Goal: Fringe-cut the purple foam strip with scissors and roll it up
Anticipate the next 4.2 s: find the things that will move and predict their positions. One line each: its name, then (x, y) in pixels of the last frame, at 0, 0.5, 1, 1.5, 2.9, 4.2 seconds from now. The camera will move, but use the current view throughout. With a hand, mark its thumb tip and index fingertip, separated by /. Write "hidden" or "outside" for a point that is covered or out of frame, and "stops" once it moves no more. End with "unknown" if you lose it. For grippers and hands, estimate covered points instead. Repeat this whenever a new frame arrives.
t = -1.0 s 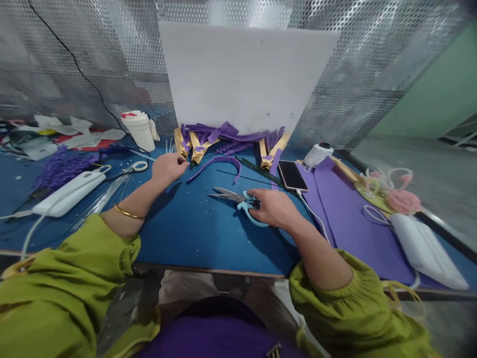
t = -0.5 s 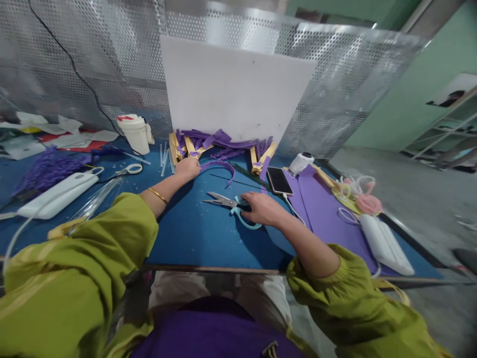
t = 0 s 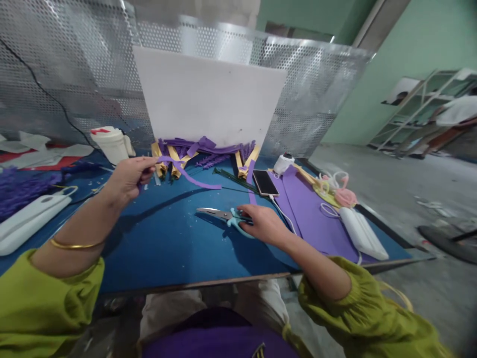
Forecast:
purple foam strip: (200, 169) (195, 167) (221, 198) (204, 204) (210, 217) (179, 238)
light blue scissors: (231, 218) (241, 212) stops
right hand: (242, 222)/(237, 212) (226, 197)/(227, 179) (243, 189)/(244, 191) (207, 215)/(205, 212) (229, 223)/(233, 230) (227, 232)/(226, 222)

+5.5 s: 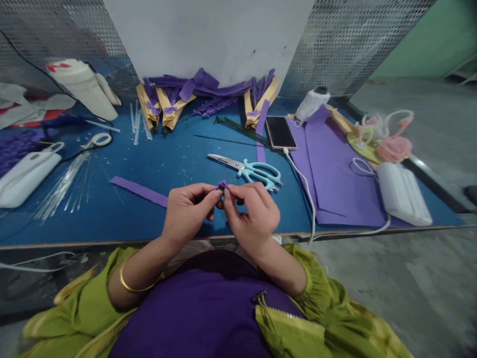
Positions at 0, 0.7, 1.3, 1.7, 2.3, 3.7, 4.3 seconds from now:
purple foam strip: (165, 201) (163, 199) (163, 201) (161, 201) (162, 203) (183, 163) (184, 154)
left hand: (222, 191)/(224, 199) (218, 187)/(222, 195) (222, 192)/(224, 195) (217, 188)/(222, 191) (219, 187)/(225, 190) (205, 113)/(205, 122) (197, 116)/(196, 119)
right hand: (228, 193)/(225, 192) (225, 190)/(223, 190) (224, 199)/(222, 193) (219, 207)/(215, 192) (223, 192)/(221, 184) (206, 114)/(204, 117) (203, 137)/(192, 115)

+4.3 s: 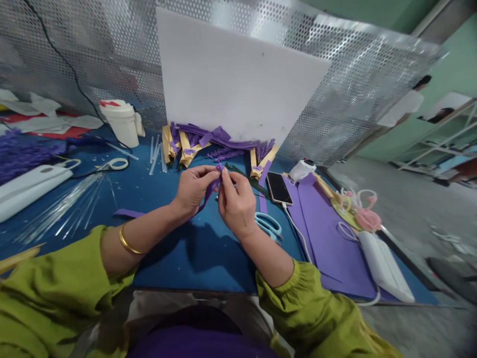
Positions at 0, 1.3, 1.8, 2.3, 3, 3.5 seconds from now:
purple foam strip: (204, 199) (195, 212) (186, 216) (230, 179) (227, 176) (225, 181)
left hand: (225, 172)/(222, 172) (233, 183)/(233, 185) (229, 181)/(226, 181) (225, 182)/(222, 181) (220, 179)/(218, 178) (226, 180)/(223, 182)
right hand: (223, 187)/(218, 169) (238, 175)/(233, 172) (236, 175)/(235, 174) (246, 172)/(247, 172) (243, 172)/(245, 173) (233, 179)/(235, 179)

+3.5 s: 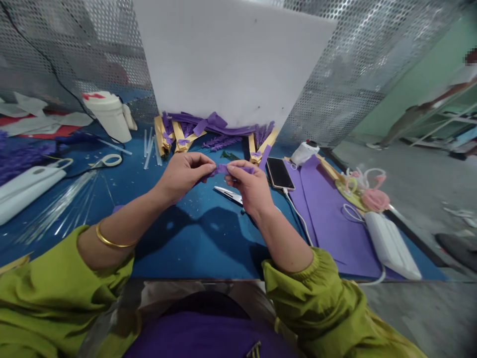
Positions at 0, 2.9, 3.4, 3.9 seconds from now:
purple foam strip: (218, 169) (220, 113) stops
right hand: (228, 167)/(229, 167) (252, 174)/(253, 169) unknown

